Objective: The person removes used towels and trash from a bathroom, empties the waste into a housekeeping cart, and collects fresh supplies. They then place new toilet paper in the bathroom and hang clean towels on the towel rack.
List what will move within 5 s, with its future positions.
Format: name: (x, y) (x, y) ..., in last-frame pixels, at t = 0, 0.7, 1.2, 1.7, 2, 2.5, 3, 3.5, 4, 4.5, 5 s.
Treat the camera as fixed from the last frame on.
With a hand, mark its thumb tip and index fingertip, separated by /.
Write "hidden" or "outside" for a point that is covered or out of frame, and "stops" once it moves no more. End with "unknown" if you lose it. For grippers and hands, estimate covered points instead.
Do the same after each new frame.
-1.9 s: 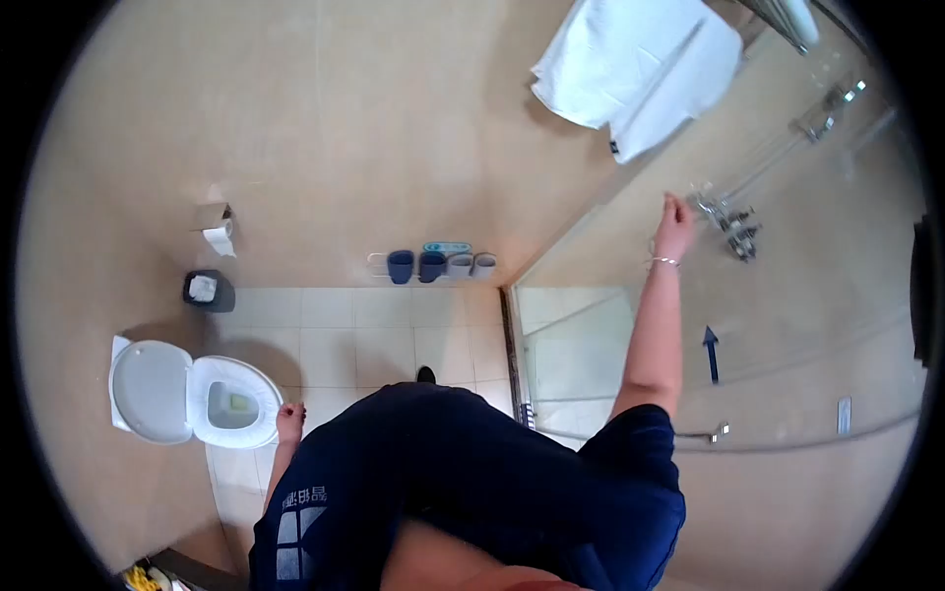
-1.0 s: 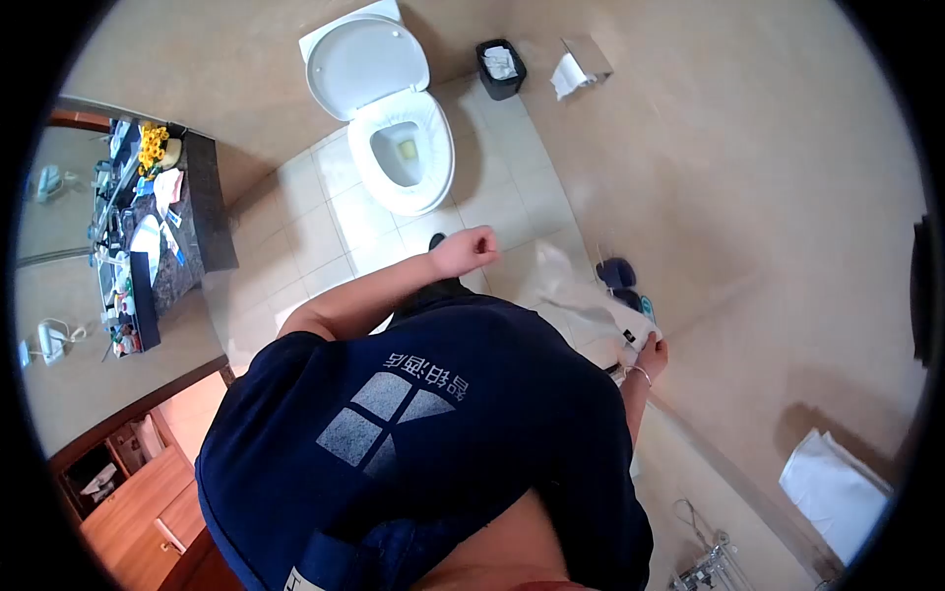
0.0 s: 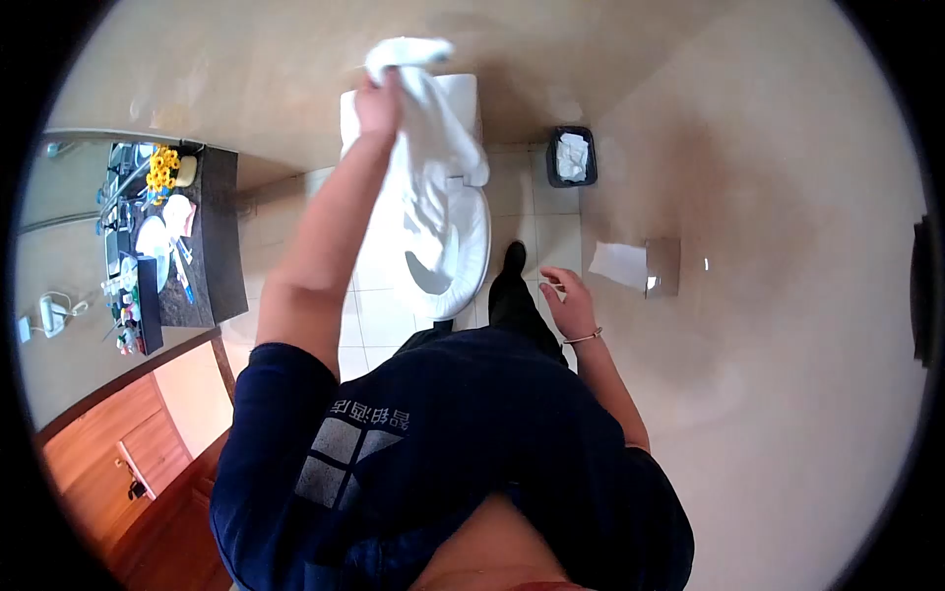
white hand towel: (431, 155) (417, 112) (436, 89) (466, 73) (476, 73) (468, 80) (411, 104) (218, 281) (210, 479) (195, 478) (166, 457)
dark gray lined trash bin: (571, 157) (571, 157) (571, 157) (571, 157) (568, 154) (557, 192) (536, 234) (552, 238) (353, 323) (239, 391) (201, 407)
left hand: (389, 71)/(387, 71) (397, 101)/(415, 96) (402, 93)/(419, 90) (419, 83)/(430, 84) (426, 83)/(438, 84) (425, 84)/(441, 83) (394, 85)/(402, 77) (171, 331)/(163, 325) (241, 471)/(236, 466) (225, 486)/(223, 486) (187, 451)/(189, 450)
right hand: (545, 286)/(545, 270) (539, 211)/(539, 205) (561, 180)/(562, 181) (582, 140)/(587, 135) (578, 122)/(582, 114) (574, 144)/(575, 144) (562, 211)/(566, 215) (559, 255)/(568, 256) (322, 364)/(330, 363) (206, 400)/(212, 399) (176, 415)/(179, 415)

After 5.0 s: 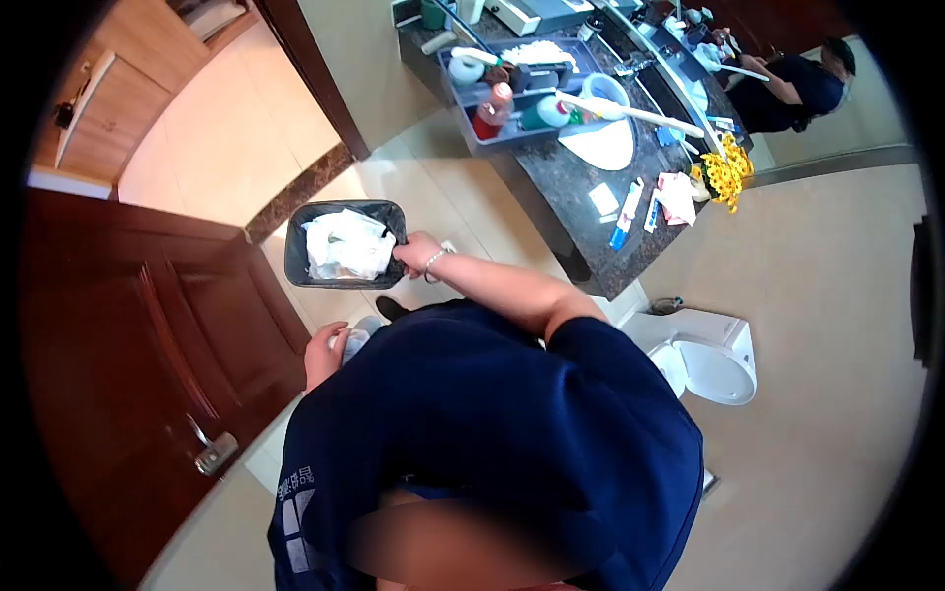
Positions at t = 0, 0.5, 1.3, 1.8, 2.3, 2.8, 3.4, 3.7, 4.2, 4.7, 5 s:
white hand towel: (354, 340) (257, 220) (260, 198) (340, 190) (363, 188) (330, 187) (266, 167) (244, 152) (254, 171) (257, 175) (264, 169)
dark gray lined trash bin: (345, 244) (288, 161) (280, 146) (330, 153) (337, 153) (327, 147) (283, 112) (270, 121) (225, 175) (214, 191) (214, 189)
blue and pink toothbrush package: (626, 214) (626, 214) (626, 214) (627, 195) (607, 205) (522, 216) (306, 130) (285, 143) hidden hidden hidden
amenity box drawer: (512, 15) (512, 15) (512, 15) (512, 15) (512, 15) (512, 15) (512, 15) (512, 15) outside stops
left hand: (342, 332)/(339, 328) (251, 201)/(256, 210) (252, 159)/(259, 160) (316, 155)/(319, 157) (325, 160)/(331, 160) (312, 156)/(316, 158) (259, 134)/(264, 132) (239, 127)/(245, 129) (219, 175)/(222, 175) (211, 184)/(214, 189) (208, 178)/(214, 185)
right hand: (396, 253)/(399, 260) (305, 176)/(309, 183) (421, 192)/(425, 194) (618, 190)/(637, 184) (598, 188)/(617, 187) (509, 204)/(516, 204) (269, 105)/(280, 76) (361, 2)/outside outside outside outside

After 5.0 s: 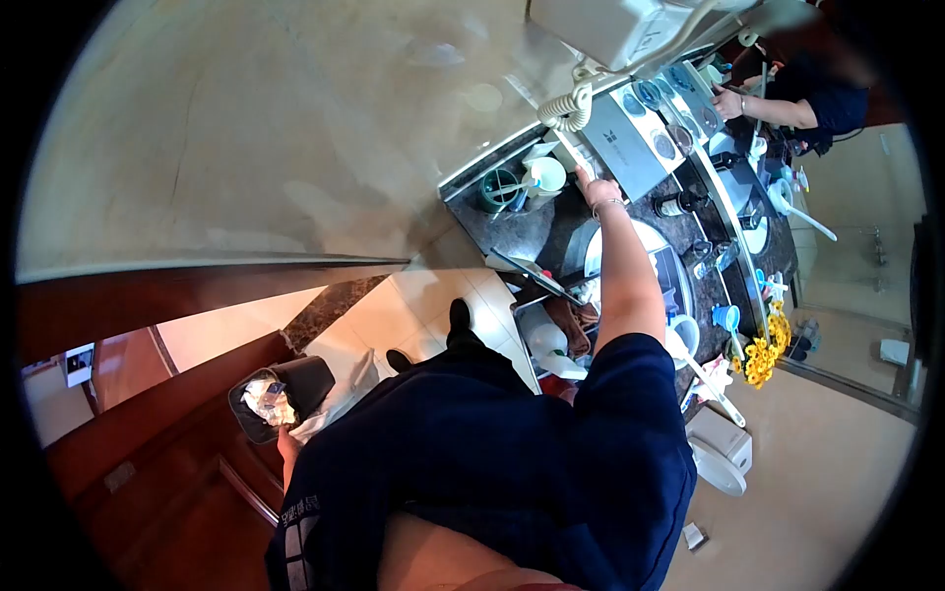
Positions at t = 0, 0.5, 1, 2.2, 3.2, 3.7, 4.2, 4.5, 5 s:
small white amenity packet: hidden hidden hidden (577, 170) (630, 183) (587, 162) (580, 153) (576, 147) hidden
left hand: (286, 424)/(292, 424) (292, 430)/(294, 426) (294, 431)/(295, 427) (306, 439)/(307, 438) (297, 425)/(305, 430) (301, 431)/(308, 436) (301, 431)/(305, 428) (296, 425)/(301, 423) (289, 412)/(295, 412)
right hand: (575, 169)/(594, 176) (575, 166)/(600, 181) (595, 192)/(593, 188) (564, 181)/(606, 180) (643, 193)/(641, 198) (595, 174)/(590, 169) (591, 170)/(594, 175) (587, 151)/(586, 150) (569, 141)/(574, 147)

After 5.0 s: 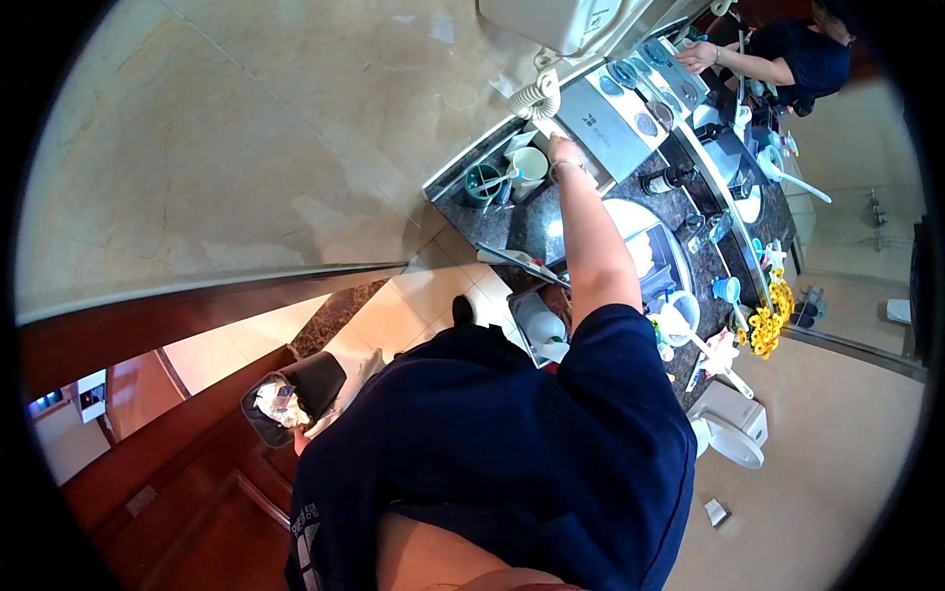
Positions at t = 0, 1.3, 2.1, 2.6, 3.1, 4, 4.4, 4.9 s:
white hand towel: (347, 393) (286, 354) (210, 288) (223, 164) (287, 33) outside outside outside
dark gray lined trash bin: (294, 397) (229, 338) (129, 251) (159, 108) outside outside hidden hidden
blue and pink toothbrush package: hidden (223, 333) (130, 250) (161, 110) outside outside hidden hidden
amenity box drawer: (571, 151) (352, 294) hidden hidden hidden hidden hidden hidden
left hand: (302, 421)/(308, 420) (224, 362)/(233, 360) (137, 274)/(144, 270) (157, 131)/(166, 128) outside outside outside unknown
right hand: (551, 132)/(558, 137) (319, 393)/(311, 388) (138, 273)/(132, 267) (157, 140)/(154, 132) outside outside unknown

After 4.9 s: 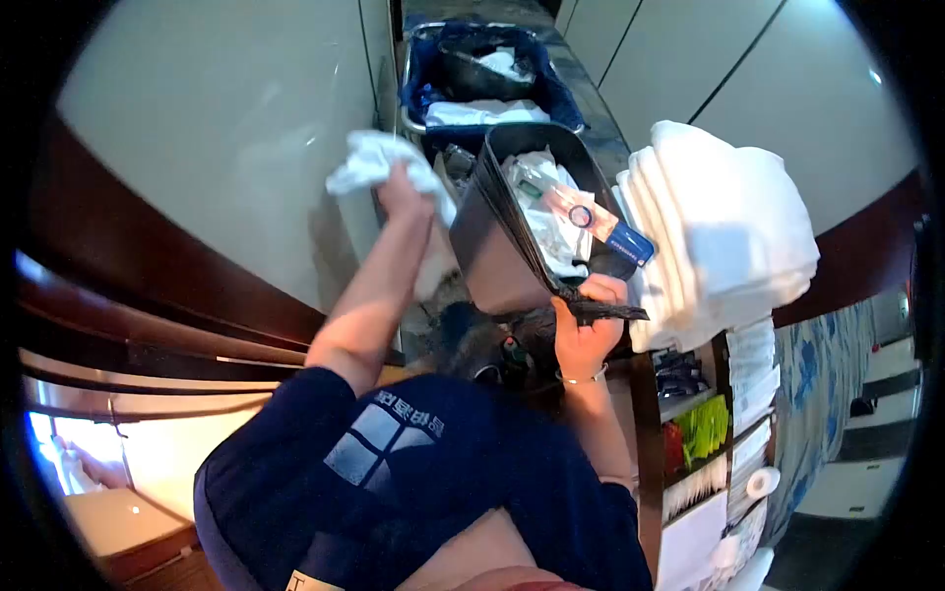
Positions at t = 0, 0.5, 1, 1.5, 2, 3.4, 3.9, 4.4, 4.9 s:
white hand towel: (387, 165) (446, 21) (449, 120) (453, 113) stops
dark gray lined trash bin: (534, 219) (571, 122) (576, 37) (557, 11) (488, 21) (472, 17) (470, 6) (496, 5) (505, 4)
blue and pink toothbrush package: (591, 220) (595, 126) (606, 36) (581, 3) (470, 18) hidden hidden hidden hidden
left hand: (404, 159)/(400, 153) outside (454, 88)/(443, 90) (458, 27)/(433, 25) (436, 17)/(435, 22) (453, 43)/(455, 46) (434, 28)/(438, 32) (456, 47)/(459, 54) (461, 39)/(463, 45)
right hand: (553, 293)/(582, 290) (580, 162)/(598, 164) (587, 44)/(602, 58) (578, 7)/(595, 17) (486, 29)/(488, 25) (468, 25)/(466, 23) (461, 20)/(461, 22) (486, 21)/(487, 22) (495, 19)/(497, 20)

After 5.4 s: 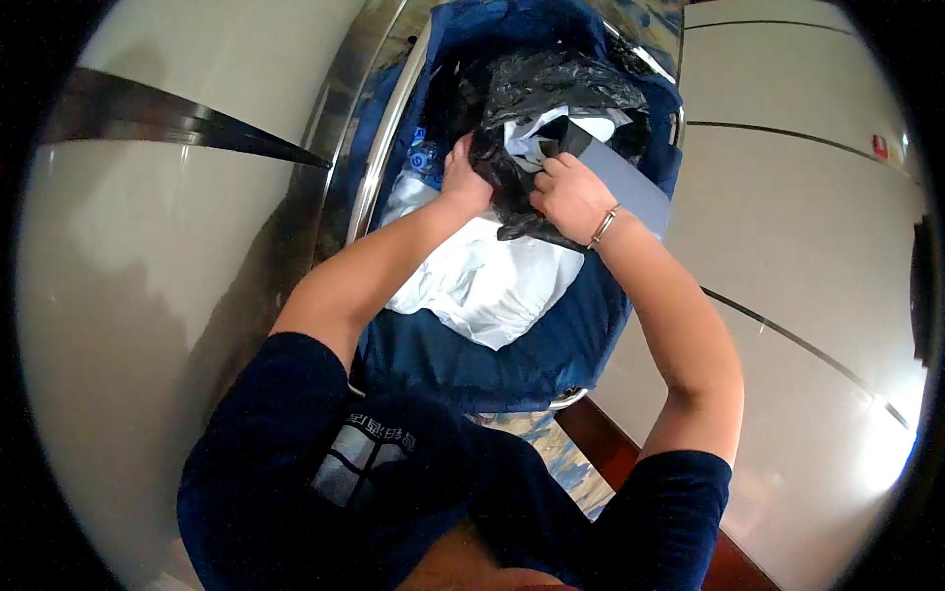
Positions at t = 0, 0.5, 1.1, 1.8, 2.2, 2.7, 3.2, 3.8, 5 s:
dark gray lined trash bin: (613, 180) (604, 164) (633, 194) (669, 236) (691, 341) (682, 483) (646, 521) (674, 553) outside
large black garbage bag: (549, 126) (545, 108) (536, 129) (537, 128) (553, 118) (564, 150) (564, 150) (564, 150) hidden
long white amenity sachet: hidden hidden hidden hidden hidden hidden hidden (514, 581) outside
left hand: (502, 172)/(487, 132) (509, 154)/(522, 144) (505, 152)/(496, 124) (543, 209)/(538, 222) (564, 121)/(549, 125) (716, 460)/(745, 471) (678, 547)/(693, 538) (690, 590)/(701, 590) outside
right hand: (547, 210)/(548, 206) (560, 200)/(556, 197) (640, 226)/(638, 219) (687, 271)/(687, 261) (705, 390)/(716, 381) (710, 480)/(716, 474) outside (504, 588)/(502, 588) outside

